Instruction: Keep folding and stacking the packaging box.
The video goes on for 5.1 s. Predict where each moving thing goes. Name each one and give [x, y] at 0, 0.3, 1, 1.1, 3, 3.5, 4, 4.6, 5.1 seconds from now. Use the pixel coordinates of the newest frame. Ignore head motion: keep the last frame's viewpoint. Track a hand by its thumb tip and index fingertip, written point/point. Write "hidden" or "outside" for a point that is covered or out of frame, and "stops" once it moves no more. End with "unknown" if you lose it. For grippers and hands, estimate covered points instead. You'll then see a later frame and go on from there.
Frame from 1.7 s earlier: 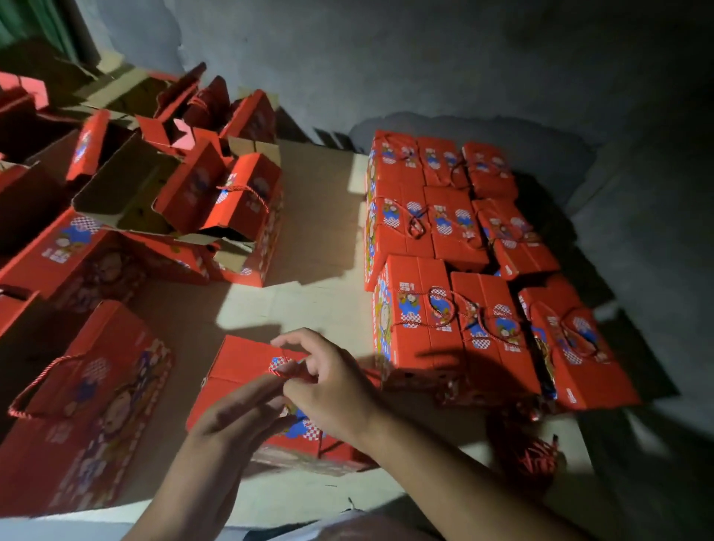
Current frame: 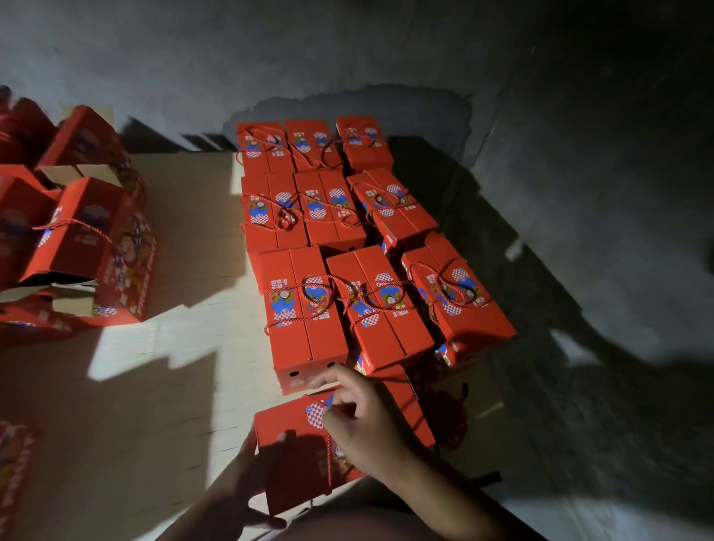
red gift box with rope handles: [340, 441] [349, 419] [360, 401] [360, 403] [340, 411] [363, 410] stops
red gift box with rope handles: [9, 474] [9, 474] [9, 474] [9, 474] hidden [178, 441] [176, 437] [169, 436] [174, 424]
right hand: [330, 412]/[313, 390] [338, 390]/[321, 369] [335, 372]/[316, 358] [337, 374]/[320, 361] [357, 382]/[355, 369] [290, 377]/[281, 369] [205, 453]/[155, 460] [183, 465]/[138, 460] [193, 408]/[168, 411]

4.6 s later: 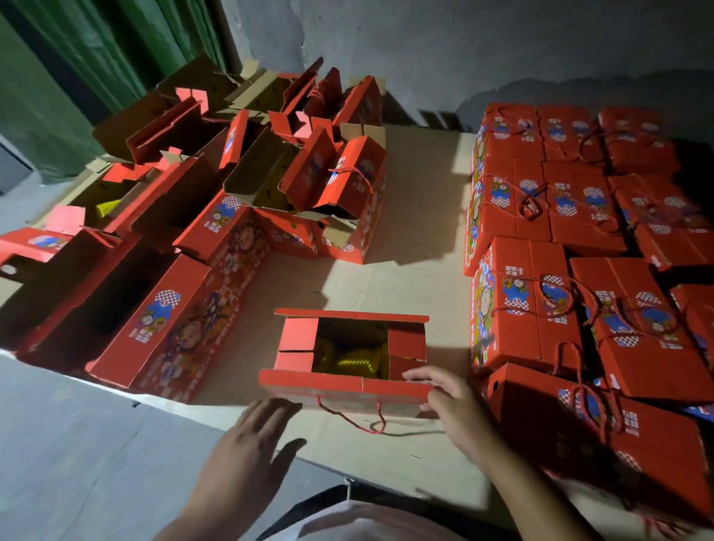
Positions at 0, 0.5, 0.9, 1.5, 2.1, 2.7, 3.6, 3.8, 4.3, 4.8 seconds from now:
red gift box with rope handles: [351, 363] [356, 367] [314, 346] [284, 339] [294, 348] [304, 347] [299, 339] [309, 343] [305, 331] [306, 331]
left hand: [306, 451]/[302, 409] [301, 392]/[300, 358] [288, 395]/[303, 376] [275, 415]/[288, 363] [282, 403]/[301, 362] [283, 384]/[296, 362] [291, 331]/[303, 319] [296, 348]/[312, 314] [317, 346]/[331, 306] [311, 363]/[318, 319]
right hand: [432, 397]/[402, 375] [447, 354]/[428, 347] [413, 324]/[396, 288] [385, 381]/[398, 350] [386, 403]/[388, 352] [385, 399]/[399, 357] [399, 339]/[402, 338] [386, 365]/[391, 337] [373, 353]/[375, 317] [361, 408]/[381, 345]

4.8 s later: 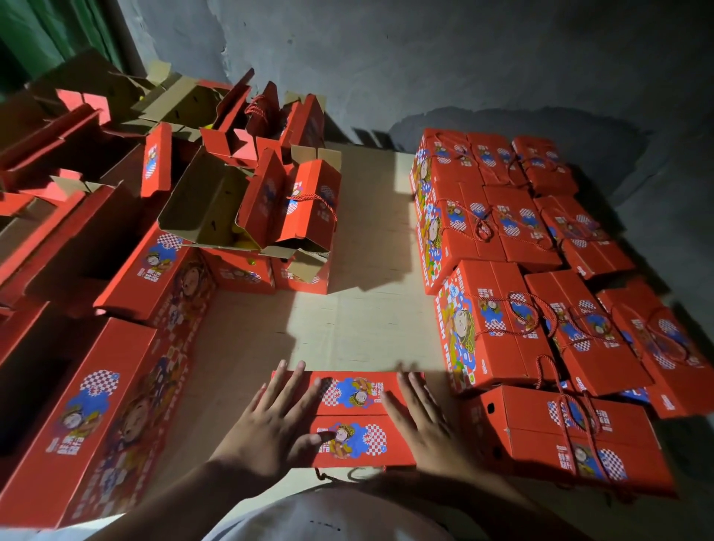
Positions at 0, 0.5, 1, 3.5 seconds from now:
left hand: [319, 433]/[316, 379] [298, 469]/[279, 403] [289, 467]/[275, 402] unknown
right hand: [379, 471]/[386, 393] [350, 399]/[356, 369] [350, 368]/[344, 353] unknown

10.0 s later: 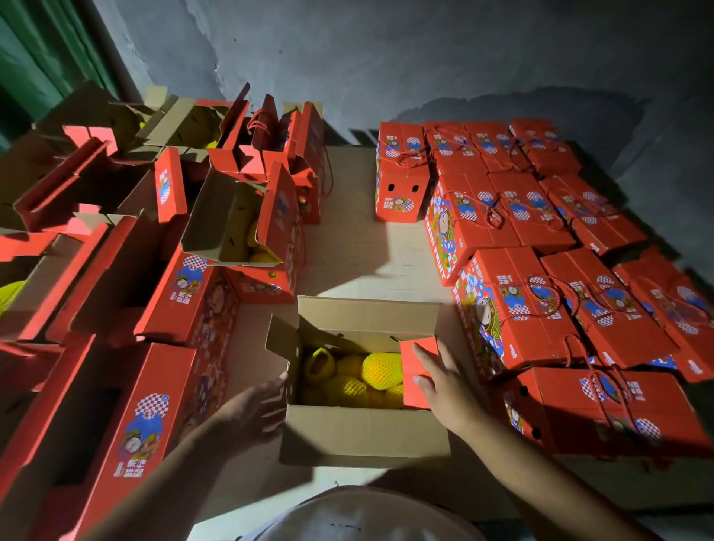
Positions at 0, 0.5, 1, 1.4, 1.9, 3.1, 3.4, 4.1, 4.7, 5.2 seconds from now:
left hand: [287, 383]/[290, 392] [262, 359]/[272, 361] [294, 387]/[283, 357] [298, 388]/[313, 350] [287, 472]/[300, 366] [319, 403]/[327, 354] [312, 402]/[322, 361] [299, 374]/[287, 352] [327, 362]/[328, 323] [337, 363]/[338, 325]
right hand: [417, 374]/[416, 342] [416, 377]/[419, 328] [416, 377]/[421, 327] [418, 377]/[424, 332] [461, 409]/[433, 367] [412, 418]/[417, 367] [412, 414]/[419, 364] [422, 379]/[445, 333] [400, 363]/[402, 334] [397, 371]/[399, 333]

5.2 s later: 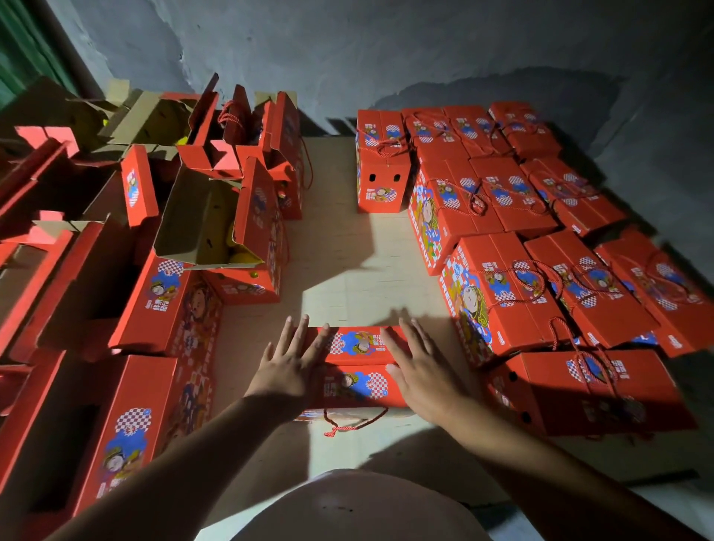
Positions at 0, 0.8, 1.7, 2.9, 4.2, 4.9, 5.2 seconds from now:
red gift box with rope handles: [355, 370] [354, 366] [357, 349] [398, 213] [398, 227] stops
red gift box with rope handles: [222, 229] [222, 229] [222, 229] [222, 229] [269, 279] [308, 405] [309, 405]
left hand: [324, 363]/[324, 324] [301, 409]/[290, 362] [296, 380]/[293, 338] [380, 245]/[366, 214] [311, 284]/[306, 299] [270, 492]/[286, 466] [214, 492]/[200, 503]
right hand: [387, 367]/[386, 328] [353, 380]/[353, 340] [350, 297]/[326, 285] [393, 153]/[385, 147] [457, 370]/[456, 360] [381, 393]/[371, 375] [385, 417]/[367, 385]

